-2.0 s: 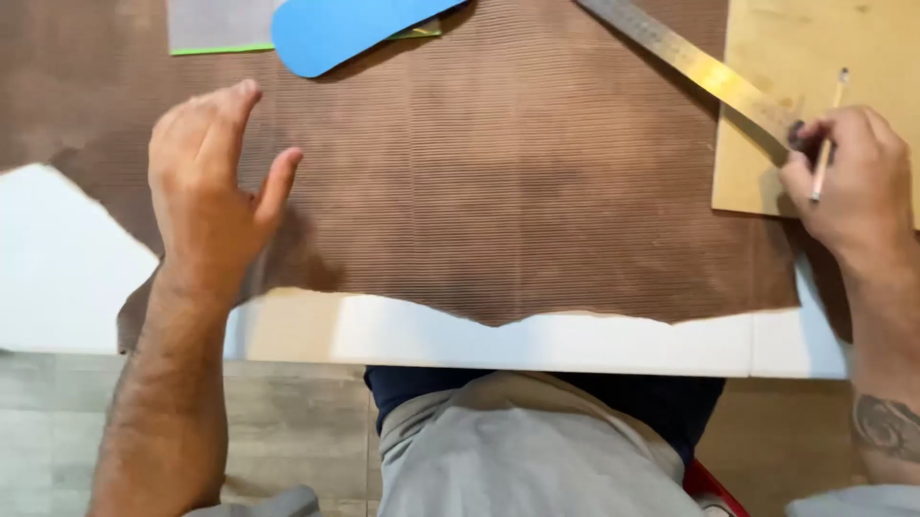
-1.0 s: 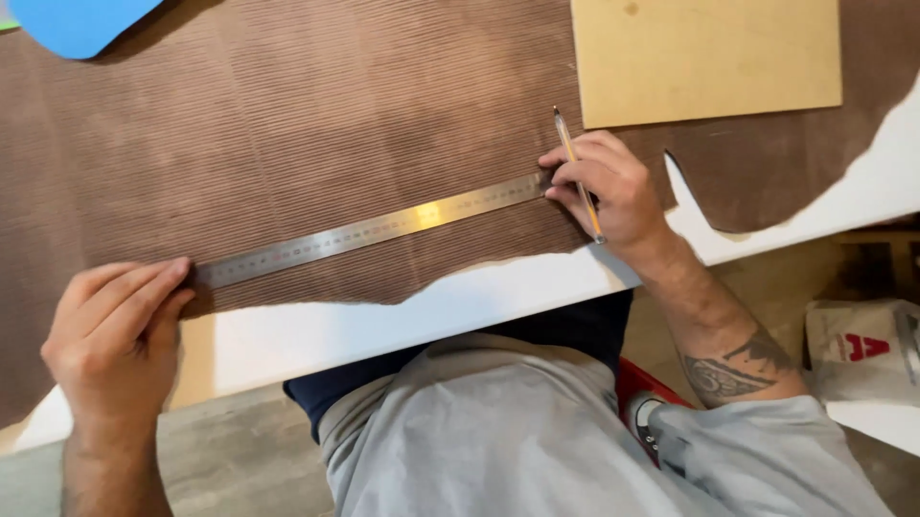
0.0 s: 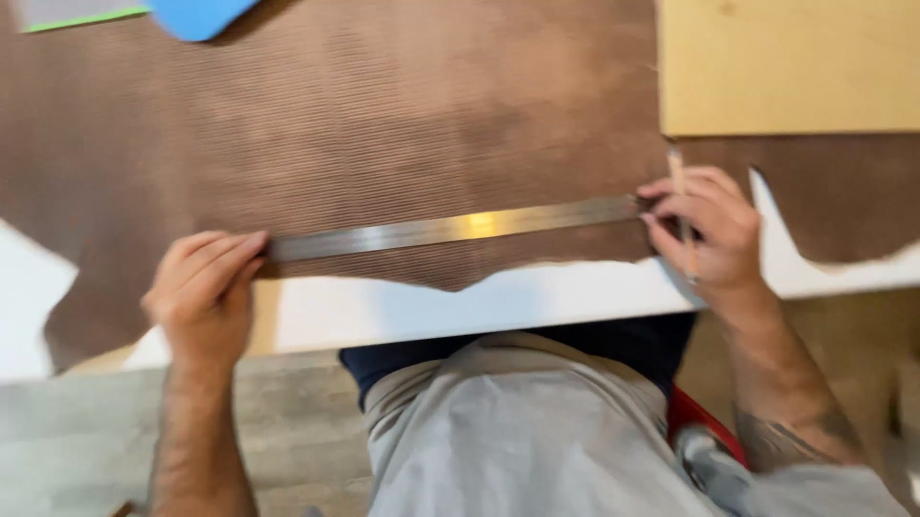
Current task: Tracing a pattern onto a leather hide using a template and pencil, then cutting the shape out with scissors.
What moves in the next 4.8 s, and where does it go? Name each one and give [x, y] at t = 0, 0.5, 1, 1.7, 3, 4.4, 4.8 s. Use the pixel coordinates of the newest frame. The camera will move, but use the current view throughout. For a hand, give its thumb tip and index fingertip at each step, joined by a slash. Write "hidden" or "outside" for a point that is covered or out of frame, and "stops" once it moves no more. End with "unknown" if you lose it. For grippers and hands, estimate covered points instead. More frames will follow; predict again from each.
steel ruler: [453, 228] [449, 227] [444, 232] [446, 234] [445, 232] [474, 226] [479, 224]
orange pen: [683, 215] [683, 207] [685, 209] [688, 212] [730, 238] [661, 233] [658, 240]
left hand: [254, 246]/[263, 241] [247, 245]/[251, 240] [262, 244]/[258, 246] [265, 247]/[260, 249] [263, 245]/[259, 249] [438, 222]/[446, 230] [450, 216]/[444, 229]
right hand: [645, 208]/[656, 218] [641, 203]/[656, 212] [650, 206]/[661, 216] [652, 208]/[667, 220] [708, 242]/[679, 205] [615, 229]/[620, 229] [614, 228]/[613, 233]

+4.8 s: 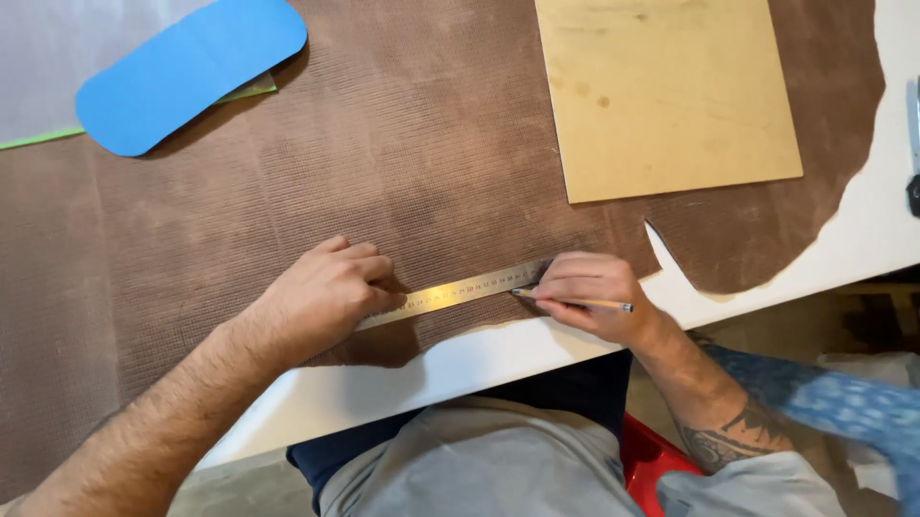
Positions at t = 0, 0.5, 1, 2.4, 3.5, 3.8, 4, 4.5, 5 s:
steel ruler: [417, 302] [406, 304] [396, 306] [385, 310] [370, 314] [371, 313] [382, 311] [414, 294] [406, 302]
orange pen: [572, 300] [531, 309] [512, 311] [445, 337] [399, 347] [373, 358] [364, 366] [348, 364] [359, 354]
left hand: [389, 298]/[384, 310] [391, 298]/[386, 310] [391, 297]/[385, 308] [368, 322]/[354, 309] [298, 317]/[308, 327] [301, 330]/[317, 326] [300, 329]/[314, 330] [305, 326]/[308, 333] [304, 333]/[312, 315]
right hand: [535, 294]/[535, 298] [493, 307]/[494, 311] [475, 312]/[477, 314] [408, 344]/[408, 342] [364, 355]/[365, 350] [340, 366]/[339, 362] [329, 371]/[330, 366] [332, 355]/[326, 362] [331, 366]/[326, 359]

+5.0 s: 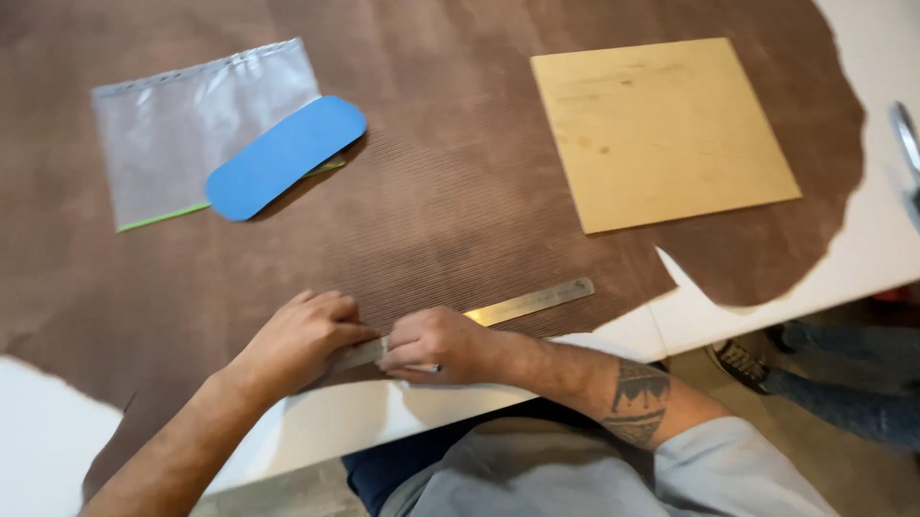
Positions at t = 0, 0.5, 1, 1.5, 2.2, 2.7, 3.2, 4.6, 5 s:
steel ruler: [446, 327] [432, 332] [425, 335] [427, 331] [437, 329] [434, 329] stops
orange pen: [410, 365] [400, 376] [425, 364] [445, 322] [418, 320] [422, 317] [406, 339] [412, 349] [402, 353]
left hand: [362, 357]/[368, 341] [339, 359]/[331, 360] [325, 386]/[337, 347] [304, 367]/[308, 350] [288, 375]/[292, 365] [288, 377]/[290, 372] stops
right hand: [387, 374]/[383, 371] [372, 383]/[374, 378] [393, 370]/[392, 370] [419, 326]/[414, 325] [396, 338]/[395, 339] [403, 333]/[401, 334] [383, 352]/[380, 355] [385, 362]/[379, 356] [373, 364]/[372, 367]

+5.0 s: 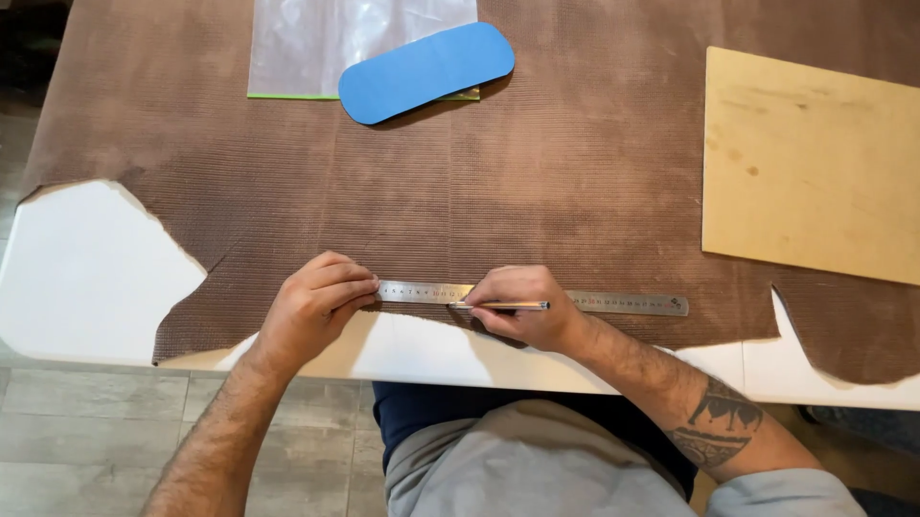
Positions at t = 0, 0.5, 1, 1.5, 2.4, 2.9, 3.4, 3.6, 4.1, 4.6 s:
steel ruler: [525, 299] [514, 299] [509, 300] [499, 302] [508, 283] [411, 146] [294, 130] [417, 123] stops
orange pen: [500, 304] [490, 315] [469, 320] [436, 325] [756, 275] [827, 304] [796, 296] [785, 286] [715, 252] [710, 256]
left hand: [375, 290]/[376, 288] [376, 290]/[377, 286] [374, 290]/[375, 287] [374, 288]/[375, 288] [388, 354]/[410, 338] [232, 261]/[228, 235] [180, 272]/[163, 290] [286, 263]/[275, 248] [370, 282]/[349, 328] [356, 283]/[341, 333]
right hand: [469, 306]/[466, 308] [459, 315]/[459, 315] [442, 318]/[441, 318] [408, 322]/[411, 321] [717, 256]/[719, 251] [793, 279]/[786, 280] [761, 262]/[764, 261] [737, 259]/[739, 260] [677, 250]/[676, 251] [669, 248]/[670, 248]

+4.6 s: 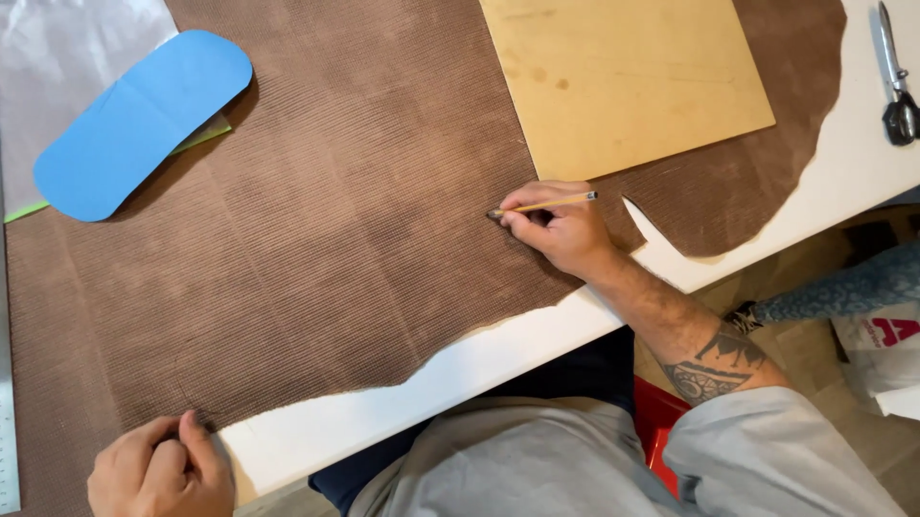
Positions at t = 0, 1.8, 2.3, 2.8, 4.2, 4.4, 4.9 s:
orange pen: [543, 204] [559, 203] [575, 204] [585, 225] [215, 351] [212, 358] [210, 359]
right hand: [502, 212]/[503, 211] [523, 214]/[523, 213] [537, 220]/[539, 221] [555, 242]/[547, 244] [196, 397]/[198, 394] [193, 400]/[197, 399] [181, 393]/[180, 396]

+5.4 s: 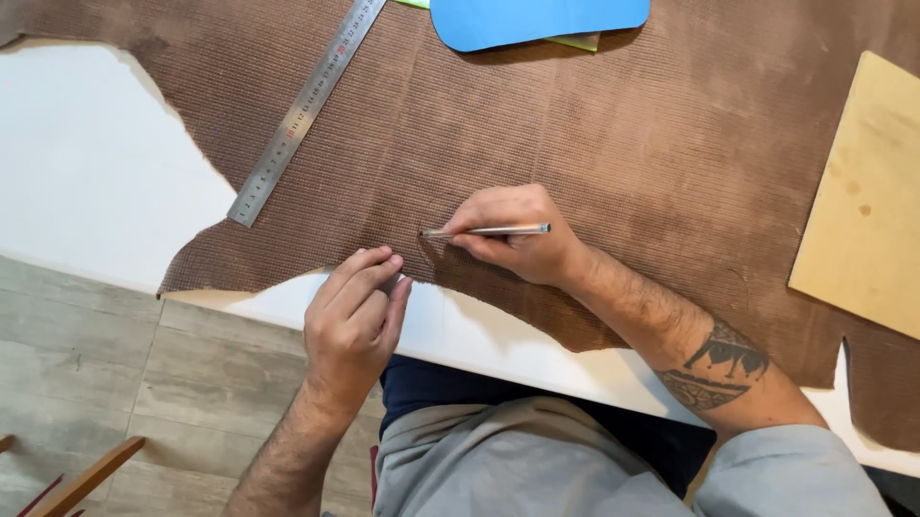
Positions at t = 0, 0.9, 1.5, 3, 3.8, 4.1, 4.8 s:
orange pen: [486, 231] [509, 210] [505, 210] [502, 245] [563, 237] [526, 234] [559, 236]
right hand: [447, 231]/[445, 232] [469, 202]/[468, 201] [466, 202]/[465, 204] [456, 258]/[459, 262] [533, 258]/[523, 266] [498, 254]/[493, 263] [530, 259]/[527, 269]

